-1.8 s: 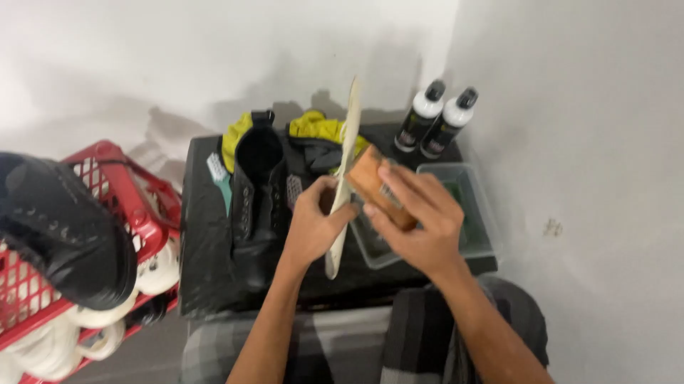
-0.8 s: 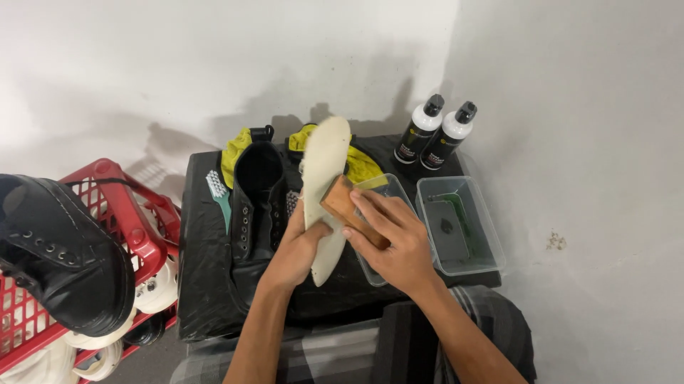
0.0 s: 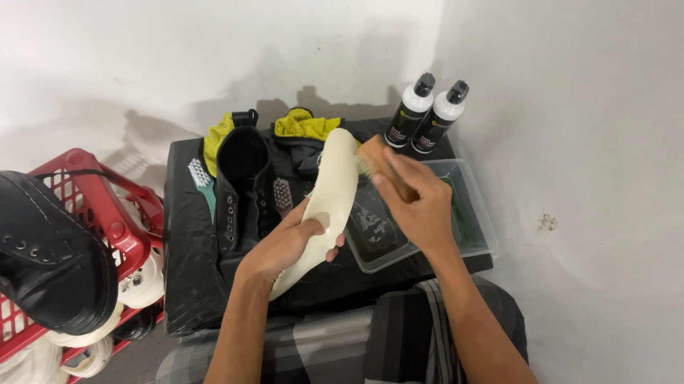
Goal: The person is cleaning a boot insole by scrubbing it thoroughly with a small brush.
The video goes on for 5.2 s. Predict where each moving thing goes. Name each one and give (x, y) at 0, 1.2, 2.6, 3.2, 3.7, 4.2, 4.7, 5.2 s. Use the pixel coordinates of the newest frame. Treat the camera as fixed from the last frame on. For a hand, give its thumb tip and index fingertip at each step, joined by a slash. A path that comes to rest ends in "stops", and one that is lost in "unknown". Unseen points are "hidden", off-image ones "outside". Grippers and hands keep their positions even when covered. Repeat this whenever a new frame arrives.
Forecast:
cream boot insole: (329, 213) (334, 212) (297, 188) (313, 172) (304, 191) (303, 197) (293, 198) (285, 188)
wooden scrub brush: (386, 169) (391, 164) (321, 219) (323, 207) (308, 226) (308, 232) (310, 272) (332, 208)
left hand: (328, 229)/(344, 196) (330, 228)/(348, 205) (280, 164)/(330, 175) (281, 179)/(326, 180) (277, 191)/(315, 191) (278, 198)/(311, 200) (258, 192)/(313, 185) (250, 190)/(301, 181)
right hand: (372, 174)/(384, 147) (381, 171)/(394, 145) (310, 232)/(308, 201) (314, 225)/(317, 191) (305, 238)/(296, 216) (307, 249)/(295, 223) (314, 293)/(287, 253) (322, 246)/(332, 185)

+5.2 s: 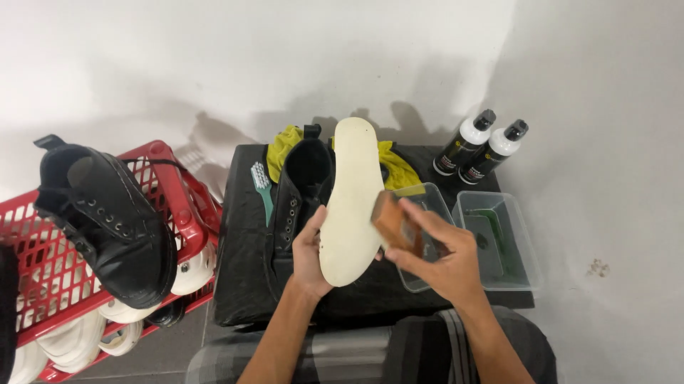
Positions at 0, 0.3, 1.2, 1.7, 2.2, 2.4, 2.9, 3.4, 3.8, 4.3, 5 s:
cream boot insole: (354, 201) (352, 191) (367, 192) (391, 224) (387, 216) (381, 211) (385, 222) (389, 226) (362, 216) (355, 213) (363, 209)
wooden scrub brush: (398, 225) (366, 251) (373, 274) (427, 213) (433, 200) (417, 206) (404, 181) (418, 182) (395, 217) (372, 249) (357, 266)
left hand: (323, 198)/(368, 196) (315, 193)/(373, 191) (354, 198)/(390, 209) (399, 223)/(404, 224) (389, 245)/(378, 190) (390, 242)/(385, 189) (387, 247)/(396, 205) (388, 236)/(397, 208) (365, 230)/(365, 190) (338, 209)/(370, 193) (347, 212)/(370, 208)
right hand: (383, 259)/(400, 204) (356, 269)/(358, 229) (357, 292)/(358, 256) (415, 221)/(432, 192) (424, 208)/(429, 179) (406, 216)/(410, 194) (389, 188)/(393, 165) (412, 191)/(410, 167) (383, 232)/(383, 202) (368, 259)/(366, 239) (349, 279)/(342, 256)

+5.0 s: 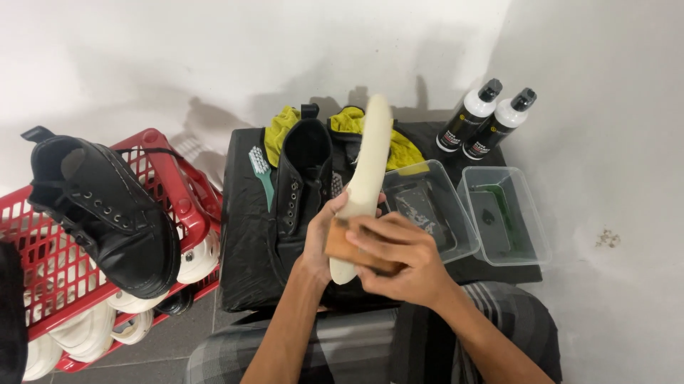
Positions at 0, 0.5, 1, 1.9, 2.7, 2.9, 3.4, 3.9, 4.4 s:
cream boot insole: (366, 189) (364, 188) (361, 189) (365, 197) (374, 202) (375, 192) (378, 188) (376, 184) (387, 189)
wooden scrub brush: (362, 246) (363, 250) (363, 245) (382, 228) (392, 227) (399, 216) (410, 201) (408, 200) (428, 185)
left hand: (350, 193)/(373, 187) (347, 190)/(381, 192) (337, 184)/(386, 188) (354, 192)/(387, 200) (351, 186)/(393, 209) (351, 185)/(398, 192) (390, 202)/(394, 183) (379, 211)/(379, 174) (391, 219)/(392, 180)
right hand: (355, 260)/(347, 236) (358, 264)/(347, 242) (352, 257)/(348, 234) (371, 247)/(367, 215) (381, 243)/(376, 212) (388, 232)/(386, 202) (398, 217)/(401, 186) (397, 216)/(401, 187) (414, 199)/(428, 169)

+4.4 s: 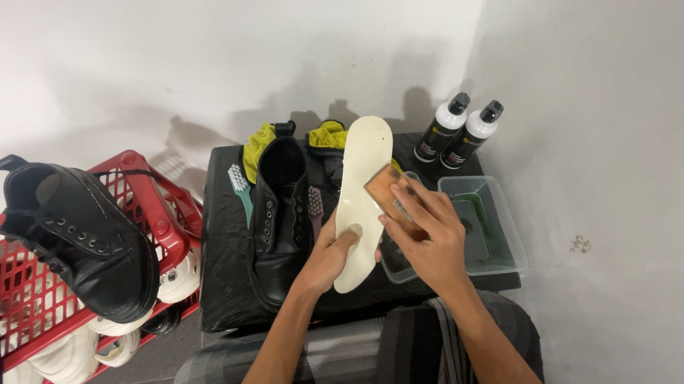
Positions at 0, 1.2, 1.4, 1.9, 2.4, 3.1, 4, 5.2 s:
cream boot insole: (360, 204) (387, 200) (374, 206) (341, 210) (348, 205) (341, 189) (349, 199) (353, 196)
wooden scrub brush: (397, 201) (436, 183) (430, 182) (361, 236) (363, 242) (345, 272) (372, 222) (374, 228)
left hand: (364, 234)/(366, 194) (360, 236)/(389, 215) (367, 229)/(380, 203) (310, 189)/(366, 189) (326, 201)/(371, 202) (316, 193)/(368, 192) (335, 188)/(376, 186) (351, 202)/(377, 203)
right hand: (385, 215)/(394, 185) (421, 189)/(433, 166) (417, 187)/(427, 163) (351, 248)/(349, 227) (355, 251)/(352, 234) (332, 283)/(334, 269) (358, 235)/(367, 204) (365, 235)/(381, 196)

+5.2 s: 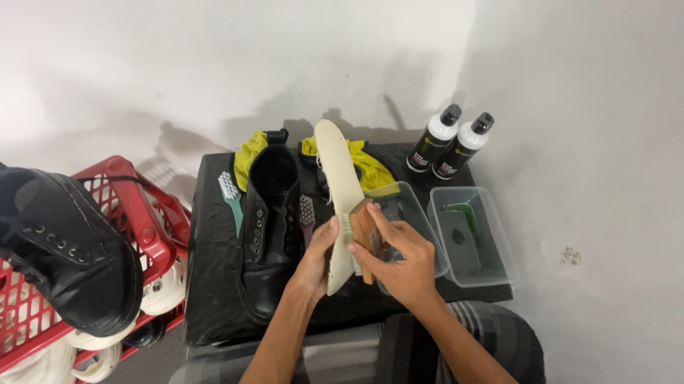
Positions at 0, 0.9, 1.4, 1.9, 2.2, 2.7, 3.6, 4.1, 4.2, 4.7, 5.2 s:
cream boot insole: (344, 205) (346, 222) (339, 234) (352, 244) (352, 239) (346, 216) (357, 223) (352, 207) (356, 211) (348, 213) (355, 207)
wooden scrub brush: (366, 238) (367, 237) (356, 245) (366, 221) (367, 228) (352, 261) (370, 243) (362, 242) (380, 218) (344, 244) (368, 215)
left hand: (342, 211)/(368, 212) (344, 223)/(361, 227) (340, 223)/(351, 237) (354, 224)/(364, 235) (350, 215)/(367, 238) (325, 179)/(378, 201) (335, 195)/(387, 211) (323, 201)/(374, 215) (325, 204)/(381, 215) (306, 204)/(368, 215) (333, 205)/(379, 194)
right hand: (356, 245)/(373, 206) (348, 242)/(361, 216) (336, 295)/(348, 211) (345, 261)/(372, 185) (345, 269)/(370, 186) (330, 307)/(341, 222) (345, 288)/(368, 205) (340, 291)/(363, 210) (349, 261)/(387, 185) (320, 293)/(340, 210) (345, 263)/(365, 182)

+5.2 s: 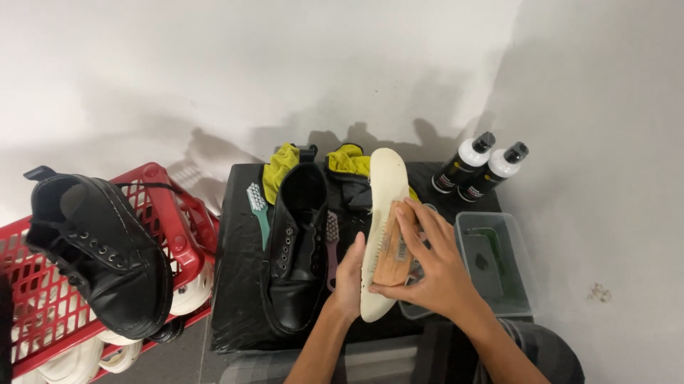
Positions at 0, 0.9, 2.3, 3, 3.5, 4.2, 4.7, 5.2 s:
cream boot insole: (384, 235) (389, 244) (385, 238) (385, 236) (387, 238) (394, 244) (373, 233) (386, 229)
wooden scrub brush: (397, 244) (396, 257) (395, 250) (390, 250) (388, 252) (412, 251) (382, 257) (410, 242)
left hand: (363, 233)/(407, 221) (396, 270)/(395, 239) (403, 265)/(406, 246) (398, 264)/(400, 246) (397, 268)/(400, 249) (384, 238)/(417, 235) (337, 219)/(387, 215) (355, 218)/(396, 216)
right hand: (371, 288)/(397, 212) (373, 298)/(393, 225) (375, 287)/(395, 227) (411, 263)/(418, 213) (429, 266)/(403, 275) (382, 285)/(408, 222) (354, 299)/(366, 236) (383, 270)/(410, 217)

